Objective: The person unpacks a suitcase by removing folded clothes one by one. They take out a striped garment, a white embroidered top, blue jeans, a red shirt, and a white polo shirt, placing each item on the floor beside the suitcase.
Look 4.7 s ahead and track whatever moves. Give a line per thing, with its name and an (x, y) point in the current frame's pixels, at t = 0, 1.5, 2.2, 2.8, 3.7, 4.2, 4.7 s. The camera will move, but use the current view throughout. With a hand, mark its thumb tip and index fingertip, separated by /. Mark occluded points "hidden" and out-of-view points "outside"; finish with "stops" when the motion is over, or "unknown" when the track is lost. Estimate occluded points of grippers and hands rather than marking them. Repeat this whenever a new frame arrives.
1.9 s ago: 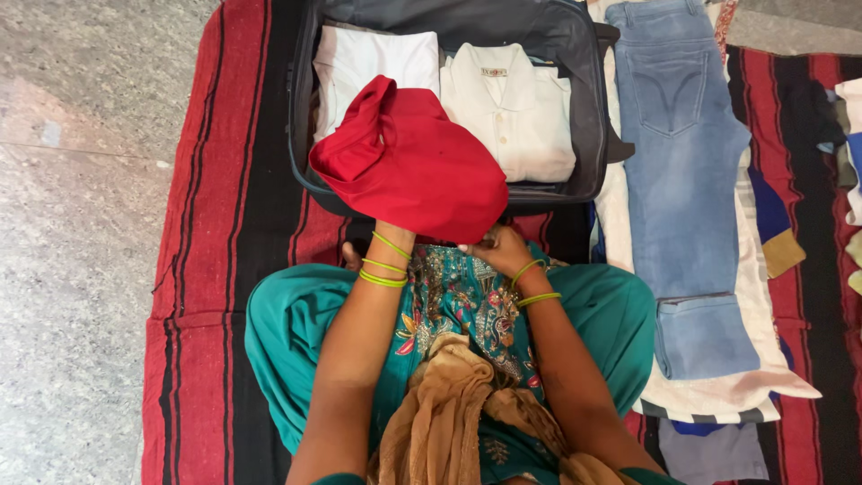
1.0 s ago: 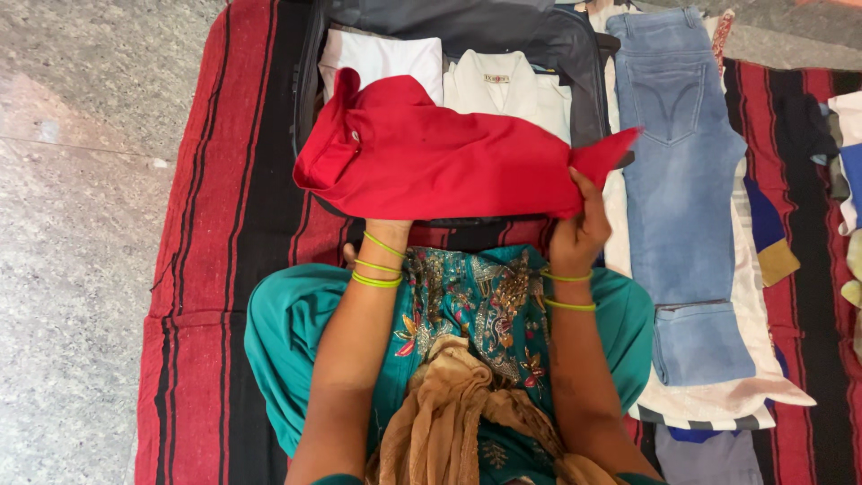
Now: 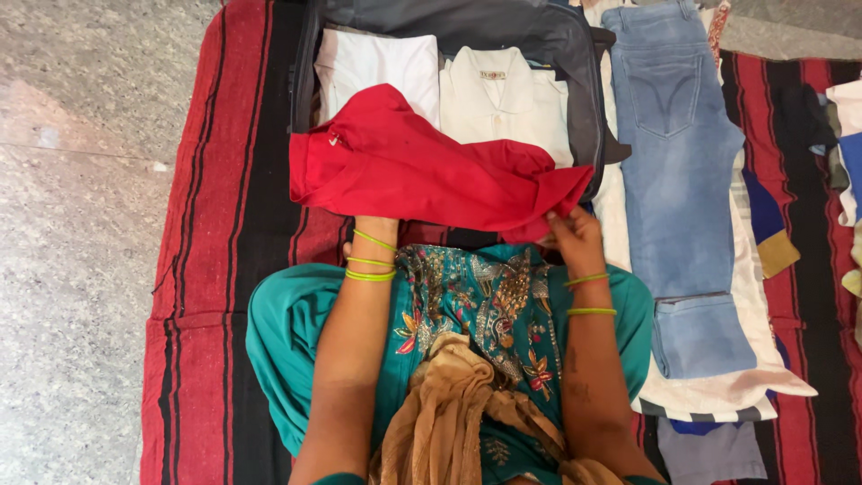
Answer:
red shirt: (431, 172) (428, 167) (438, 179) (433, 172) (480, 187) (626, 214) (728, 173)
right hand: (550, 211)/(548, 201) (567, 168)/(577, 147) (643, 159)/(645, 149) (595, 142)/(597, 141) (666, 188)/(669, 190) (827, 269)/(832, 269) outside

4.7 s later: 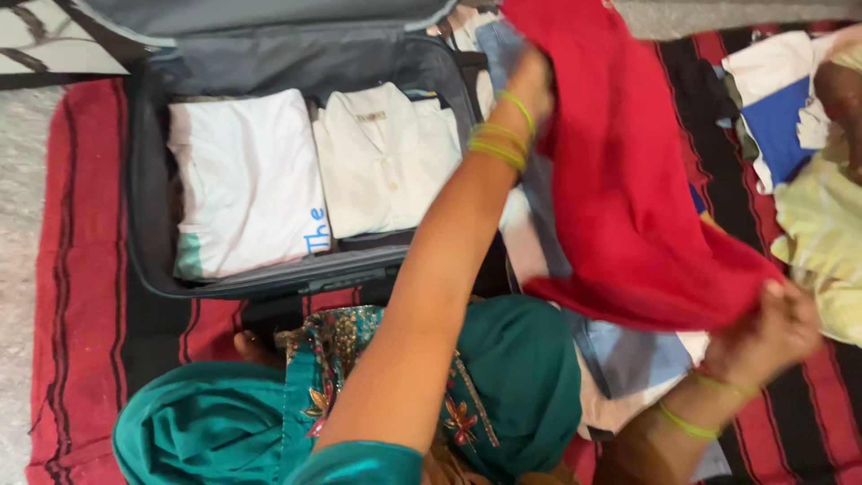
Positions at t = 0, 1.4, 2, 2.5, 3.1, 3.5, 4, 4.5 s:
red shirt: (626, 189) (587, 192) (597, 205) (581, 216) stops
white polo shirt: (388, 162) (388, 162) (388, 162) (388, 162) (388, 162) (388, 162) (389, 161) (328, 190)
left hand: (510, 52)/(516, 50) (614, 298)/(617, 269) (604, 364)/(618, 354) (482, 292)/(488, 281) (267, 222)/(267, 207) (270, 210)/(275, 198) (264, 209)/(284, 188) (289, 205)/(311, 194)
right hand: (771, 289)/(780, 291) (724, 252)/(731, 266) (620, 319)/(629, 307) (584, 324)/(584, 302) (378, 212)/(380, 196) (359, 244)/(351, 184) (376, 184)/(372, 163) (321, 221)/(316, 187)

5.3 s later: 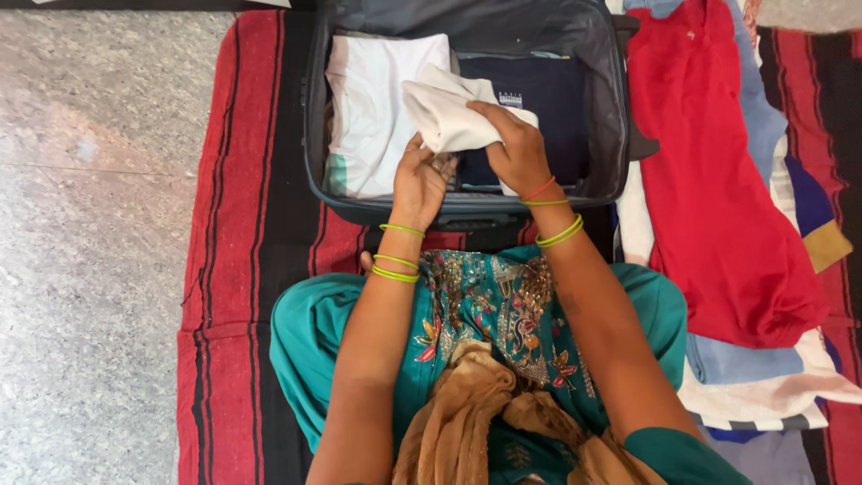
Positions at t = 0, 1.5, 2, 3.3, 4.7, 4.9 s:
white polo shirt: (461, 113) (466, 163) (478, 172) (465, 165) (534, 176) (527, 176)
left hand: (421, 144)/(431, 125) (446, 172)/(442, 147) unknown
right hand: (498, 139)/(472, 104) (554, 157)/(562, 110) (468, 186)/(510, 132) (523, 170)/(488, 152) (693, 183)/(662, 148) (690, 192)/(671, 161)

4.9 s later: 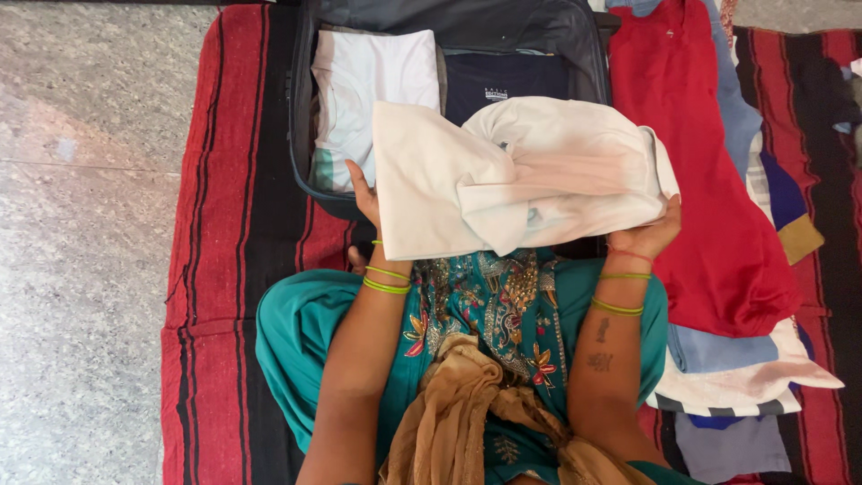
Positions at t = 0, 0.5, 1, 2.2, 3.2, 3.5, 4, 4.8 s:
white polo shirt: (519, 175) (510, 173) (504, 176) (505, 176) (481, 179) (475, 179) (476, 177) (437, 169)
left hand: (347, 163)/(403, 136) (384, 165)/(411, 141) (358, 168)/(385, 142) (383, 169)/(376, 136) unknown
right hand: (679, 192)/(661, 160) (509, 224)/(506, 193) (589, 155)/(608, 132) (505, 220)/(504, 216) (321, 236)/(314, 210) (422, 206)/(414, 172) (436, 160)/(434, 160) (353, 207)/(339, 189)

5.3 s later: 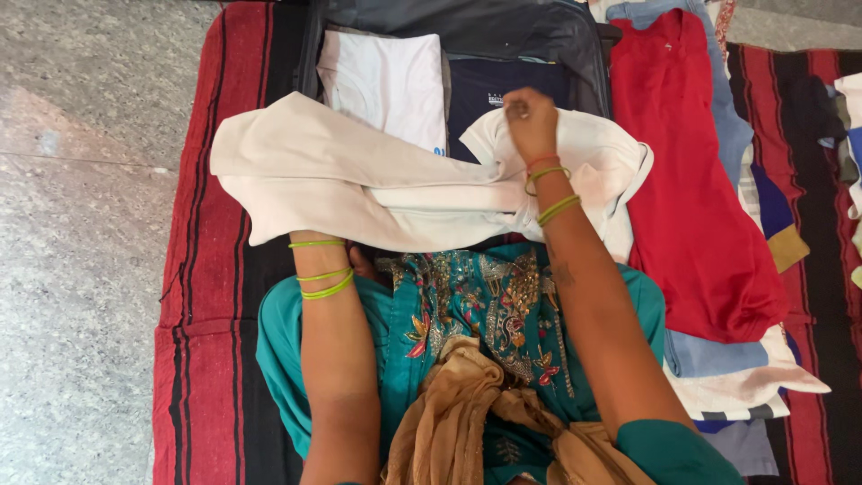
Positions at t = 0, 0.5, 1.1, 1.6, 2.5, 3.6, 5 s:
left hand: (347, 161)/(326, 131) (349, 160)/(322, 128) (353, 158)/(323, 126) (356, 160)/(322, 125) (310, 139)/(262, 108) (316, 142)/(274, 106) (327, 153)/(295, 110)
right hand: (509, 108)/(506, 100) (487, 125)/(483, 116) (566, 145)/(560, 145) (628, 120)/(620, 117) (574, 166)/(585, 151) (566, 147)/(564, 138) (623, 191)/(637, 177)

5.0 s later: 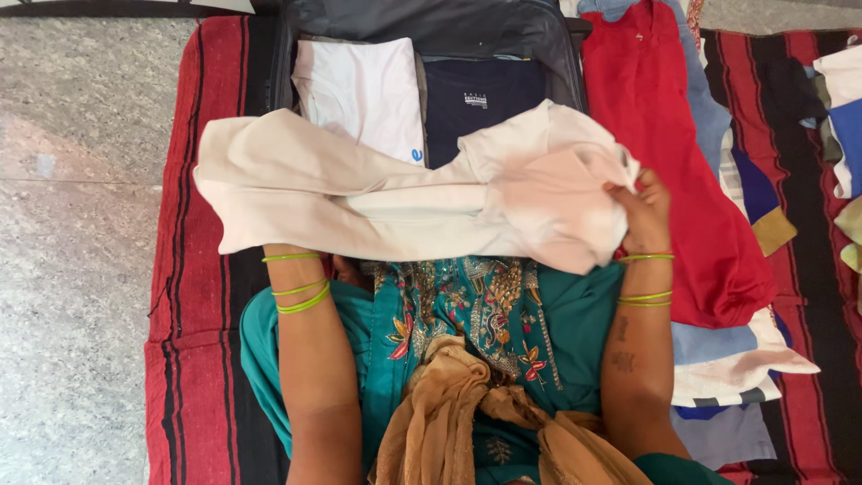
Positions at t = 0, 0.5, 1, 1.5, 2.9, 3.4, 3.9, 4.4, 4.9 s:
white polo shirt: (424, 191) (499, 200) (482, 196) (448, 191) (814, 274) (819, 212) (658, 120) (663, 140) (663, 151)
left hand: (306, 162)/(270, 121) (268, 143)/(193, 121) (548, 250)/(527, 158) (463, 203)/(481, 177) (751, 333)/(784, 292) (703, 295)/(709, 272) (636, 227)/(642, 219) (649, 233)/(653, 229) (654, 248)/(657, 235)
right hand: (604, 186)/(617, 172) (690, 191)/(700, 148) (576, 194)/(569, 153) (546, 199)/(560, 151) (828, 258)/outside (770, 90)/(814, 70) (634, 119)/(659, 96) (687, 239)/(696, 234) (692, 262)/(694, 259)

